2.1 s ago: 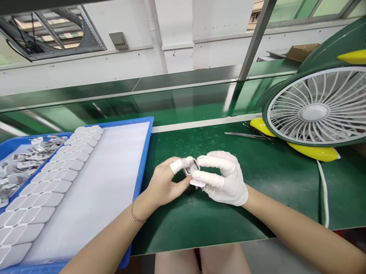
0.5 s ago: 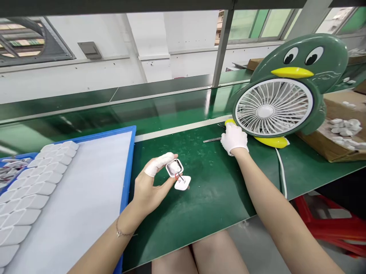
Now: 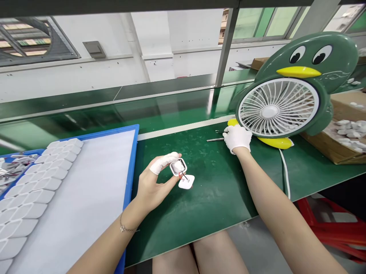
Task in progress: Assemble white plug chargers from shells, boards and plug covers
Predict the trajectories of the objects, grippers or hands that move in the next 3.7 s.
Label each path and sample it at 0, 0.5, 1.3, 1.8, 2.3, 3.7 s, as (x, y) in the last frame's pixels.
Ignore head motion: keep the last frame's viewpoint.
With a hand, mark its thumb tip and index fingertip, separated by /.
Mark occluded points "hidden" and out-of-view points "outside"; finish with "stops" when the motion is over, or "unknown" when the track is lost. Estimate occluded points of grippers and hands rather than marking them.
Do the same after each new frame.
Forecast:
white charger with wired plug cover: (178, 167) (174, 164) (171, 162) (169, 159) (173, 163) (174, 162)
black tweezers: (222, 132) (211, 139) (185, 156) (190, 149) (179, 154) (190, 158)
left hand: (180, 174)/(177, 160) (175, 169)/(173, 154) (173, 167)/(171, 153) (173, 165)/(169, 152) (175, 169)/(173, 155) (176, 168)/(173, 154)
right hand: (226, 133)/(226, 133) (210, 137)/(207, 123) (191, 158)/(176, 157) (201, 151)/(183, 150) (198, 160)/(188, 146) (195, 161)/(188, 149)

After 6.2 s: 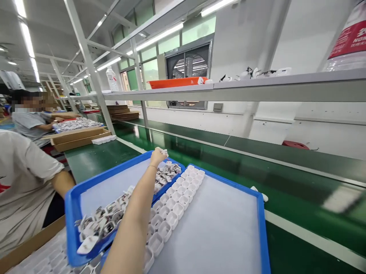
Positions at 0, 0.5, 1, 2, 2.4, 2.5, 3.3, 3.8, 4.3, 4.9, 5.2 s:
white charger shell: hidden hidden hidden outside outside (327, 269) (295, 248) (298, 252) (298, 253) (296, 252) (296, 250)
left hand: (168, 150)/(166, 148) (176, 152)/(173, 151) (178, 235)/(170, 243) outside outside (343, 272)/(322, 270) (308, 248)/(295, 240) (313, 252)/(299, 246) (316, 255)/(298, 245) (313, 253)/(297, 245) (313, 252)/(296, 242)

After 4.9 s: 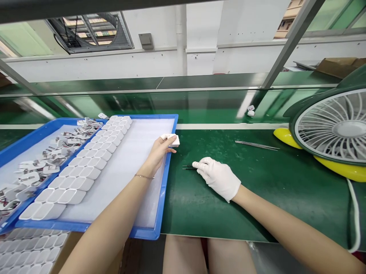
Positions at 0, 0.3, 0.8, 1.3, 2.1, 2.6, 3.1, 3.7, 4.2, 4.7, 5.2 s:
black tweezers: (190, 167) (204, 151) (188, 155) (186, 155) (236, 152) (270, 150) stops
white charger shell: (174, 141) (174, 140) (173, 141) (174, 141) (174, 141) (171, 136) (181, 142) (198, 163) (199, 163) (202, 165) (203, 167)
circuit board with plug cover: (250, 111) (250, 111) (250, 111) (250, 111) (250, 111) (193, 113) hidden (247, 149) (227, 153) (230, 155) (232, 158)
left hand: (178, 136)/(178, 137) (178, 135)/(177, 137) (177, 137)/(177, 137) (177, 137)/(177, 137) (179, 139)/(173, 134) (176, 141)/(171, 126) (182, 140)/(183, 137) (204, 170)/(202, 159) (203, 171)/(203, 153) (204, 171)/(207, 159) (205, 172)/(205, 163)
right hand: (200, 169)/(193, 164) (212, 155)/(207, 149) (196, 157)/(191, 152) (196, 157)/(189, 152) (247, 135)/(242, 129) (196, 119)/(198, 116) (244, 136)/(232, 139) (216, 159)/(217, 143) (215, 167)/(210, 152) (215, 168)/(213, 147) (215, 169)/(209, 149)

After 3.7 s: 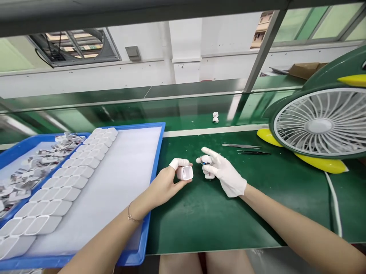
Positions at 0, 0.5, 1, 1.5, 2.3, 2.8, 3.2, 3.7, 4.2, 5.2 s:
white charger shell: (185, 173) (186, 172) (190, 174) (191, 176) (195, 179) (186, 169) (197, 172) (196, 174) (202, 183) (197, 173)
circuit board with plug cover: (206, 163) (202, 162) (208, 163) (211, 167) (214, 168) (199, 154) (215, 156) (212, 162) (215, 173) (198, 156)
left hand: (191, 180)/(189, 167) (191, 181)/(190, 161) (192, 180)/(194, 168) (194, 181)/(193, 171) (196, 183)/(203, 179) (194, 168)/(184, 161) (201, 174)/(194, 169) (201, 180)/(193, 172) (203, 190)/(209, 169) (196, 168)/(194, 174)
right hand: (203, 167)/(203, 150) (202, 174)/(196, 160) (203, 176)/(198, 155) (204, 176)/(196, 156) (202, 179)/(197, 157) (197, 180)/(202, 163) (199, 174)/(204, 164) (199, 175)/(199, 169) (207, 177)/(212, 186) (196, 181)/(199, 166)

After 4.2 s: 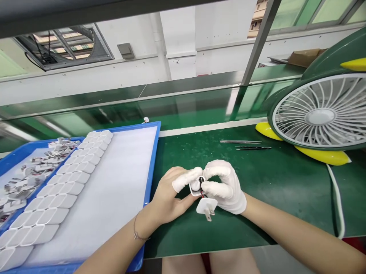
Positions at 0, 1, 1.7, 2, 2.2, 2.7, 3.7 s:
white charger shell: (197, 186) (193, 175) (192, 175) (191, 175) (186, 171) (185, 171) (195, 174)
circuit board with plug cover: (199, 187) (190, 166) (189, 166) (187, 165) (183, 163) (183, 163) hidden
left hand: (199, 192)/(203, 172) (191, 170)/(189, 176) (193, 166)/(189, 174) (191, 165)/(188, 174) (186, 161)/(187, 171) (187, 161)/(188, 172) (194, 164)/(201, 174)
right hand: (201, 181)/(209, 188) (192, 183)/(194, 168) (190, 182)/(192, 171) (188, 184)/(188, 171) (187, 182)/(182, 164) (187, 181)/(183, 165) (201, 167)/(190, 165)

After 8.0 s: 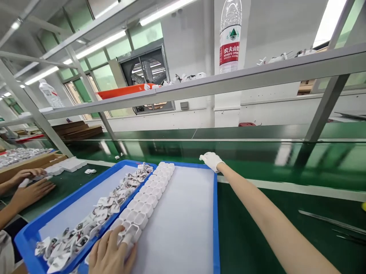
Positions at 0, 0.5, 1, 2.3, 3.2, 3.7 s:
white charger shell: (132, 234) (151, 234) (181, 233) (265, 223) (266, 220) (269, 228)
circuit board with plug cover: (202, 158) (228, 169) hidden (320, 239) (294, 225) (294, 232)
right hand: (205, 153)/(206, 149) (223, 162)/(225, 163) unknown

